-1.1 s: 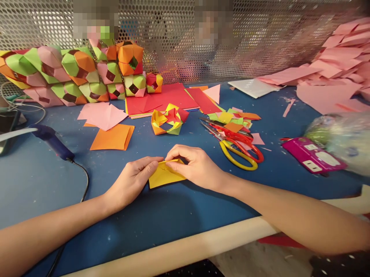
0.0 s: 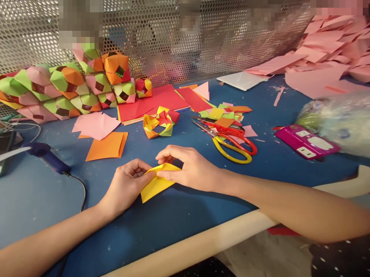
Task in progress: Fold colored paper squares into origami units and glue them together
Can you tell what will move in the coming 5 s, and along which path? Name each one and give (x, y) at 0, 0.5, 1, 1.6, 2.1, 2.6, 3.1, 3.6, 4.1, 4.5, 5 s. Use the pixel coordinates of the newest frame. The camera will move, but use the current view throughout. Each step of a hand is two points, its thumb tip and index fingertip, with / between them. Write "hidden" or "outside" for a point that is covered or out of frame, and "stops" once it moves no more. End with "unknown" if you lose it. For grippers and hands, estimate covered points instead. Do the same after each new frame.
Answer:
yellow origami paper: (157, 182) (160, 177) (157, 180) (157, 178) (156, 177) (158, 176) (157, 183) (157, 178) (159, 183) (158, 196) (155, 174)
left hand: (158, 172)/(154, 175) (158, 171)/(151, 174) (157, 174)/(159, 175) (156, 174)/(156, 178) (154, 172)/(155, 176) (156, 173)/(157, 174) (153, 176)/(161, 171) (154, 173)/(162, 172) (155, 178)/(161, 174) (157, 182)/(158, 186) (150, 166)/(147, 173)
right hand: (160, 174)/(160, 166) (163, 158)/(161, 164) (166, 163)/(162, 169) (166, 148)/(167, 146) (201, 109)/(199, 114) (187, 112)/(184, 123) (157, 168)/(158, 173) (160, 167)/(160, 171) (160, 169)/(160, 173) (155, 180)/(158, 186) (156, 160)/(161, 159)

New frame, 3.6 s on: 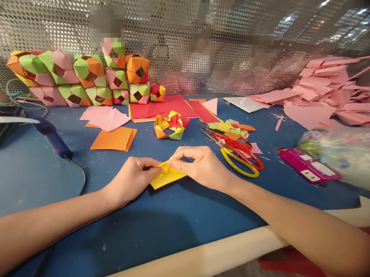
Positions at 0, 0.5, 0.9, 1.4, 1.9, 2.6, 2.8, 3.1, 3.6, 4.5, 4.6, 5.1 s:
yellow origami paper: (166, 175) (168, 180) (167, 192) (164, 170) (162, 172) (162, 179) (163, 178) (164, 178) (162, 174) (166, 176) (166, 176) (167, 180)
left hand: (164, 168)/(171, 170) (165, 173)/(170, 172) (166, 178)/(166, 183) (160, 161)/(155, 168) (159, 162)/(153, 167) (157, 165)/(155, 170) (159, 165)/(156, 171) (161, 166)/(158, 171) (156, 163)/(153, 167) (163, 164)/(157, 169) (163, 164)/(158, 169) (164, 165)/(163, 173)
right hand: (171, 163)/(171, 168) (172, 165)/(171, 169) (167, 174)/(168, 181) (168, 156)/(173, 155) (176, 162)/(170, 165) (164, 160)/(163, 162) (165, 162)/(166, 165) (165, 161)/(170, 164) (164, 161)/(166, 166) (165, 163)/(171, 169) stops

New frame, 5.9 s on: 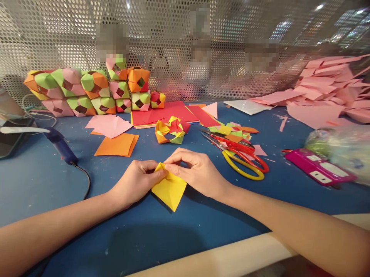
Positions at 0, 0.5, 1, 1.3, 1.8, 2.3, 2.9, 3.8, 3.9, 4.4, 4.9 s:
yellow origami paper: (169, 187) (170, 193) (170, 189) (167, 178) (166, 173) (159, 161) (160, 172) stops
left hand: (167, 170)/(165, 182) (167, 175)/(166, 185) (166, 171)/(164, 182) (163, 165)/(156, 175) (161, 165)/(157, 169) (155, 158)/(152, 158) (161, 169)/(154, 170) stops
right hand: (167, 166)/(166, 169) (165, 169)/(165, 174) (164, 170)/(162, 170) (167, 164)/(165, 167) (169, 162)/(165, 166) (169, 160)/(170, 159) (172, 164)/(174, 164) (163, 165)/(166, 167) (162, 165)/(166, 168) (167, 157)/(166, 168) (163, 164)/(169, 168)

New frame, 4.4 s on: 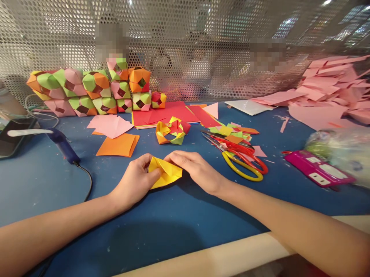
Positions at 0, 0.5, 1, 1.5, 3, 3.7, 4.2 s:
yellow origami paper: (164, 172) (162, 174) (164, 176) (166, 175) (168, 176) (169, 178) (166, 178)
left hand: (162, 171)/(158, 173) (160, 171)/(155, 174) (161, 171)/(158, 176) (164, 172)/(162, 177) (163, 165)/(163, 176) (165, 165)/(168, 172) (162, 164)/(163, 171)
right hand: (168, 158)/(167, 169) (164, 165)/(169, 169) (165, 169)/(172, 171) (167, 167)/(174, 171) stops

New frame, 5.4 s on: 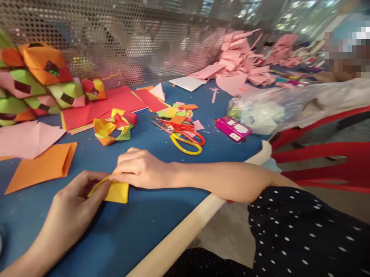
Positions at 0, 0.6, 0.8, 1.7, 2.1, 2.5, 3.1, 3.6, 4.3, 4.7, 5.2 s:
yellow origami paper: (113, 190) (110, 188) (109, 183) (108, 186) (109, 190) (109, 192) (110, 198) (114, 200) (116, 204) (119, 198) (118, 200)
left hand: (111, 185)/(108, 181) (107, 184)/(102, 185) (106, 181)/(103, 177) (94, 174)/(115, 166) (100, 178)/(116, 172) (102, 180)/(117, 177) (106, 184)/(114, 191) (110, 186)/(114, 197) (113, 189)/(114, 202) (112, 188)/(118, 194) (116, 191)/(116, 199)
right hand: (110, 180)/(114, 180) (111, 181)/(109, 179) (114, 179)/(119, 179) (110, 172)/(99, 173) (108, 173)/(98, 176) (108, 175)/(102, 180) (111, 178)/(108, 185) (112, 182)/(111, 188) (109, 184)/(109, 189) (113, 177)/(114, 182) (114, 180)/(112, 186)

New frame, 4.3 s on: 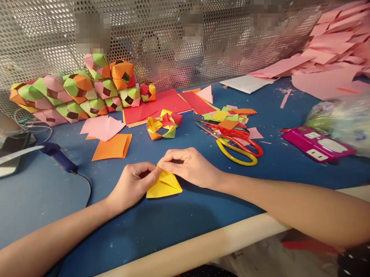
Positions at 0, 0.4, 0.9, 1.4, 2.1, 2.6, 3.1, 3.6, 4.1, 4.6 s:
yellow origami paper: (164, 183) (166, 179) (165, 181) (157, 171) (158, 173) (152, 168) (154, 169) (156, 171) (158, 173) (156, 175)
left hand: (163, 171)/(160, 182) (162, 170)/(164, 177) (164, 173)/(162, 180) (156, 165)/(155, 171) (158, 167)/(159, 172) (153, 162)/(151, 165) (154, 161)/(159, 159) (149, 160)/(156, 155) (159, 168)/(163, 163) (155, 167)/(157, 162)
right hand: (161, 166)/(160, 170) (164, 161)/(164, 166) (165, 163)/(163, 169) (162, 164)/(160, 166) (163, 164)/(163, 168) (163, 162)/(164, 164) (163, 161)/(164, 165) (164, 160)/(163, 166) stops

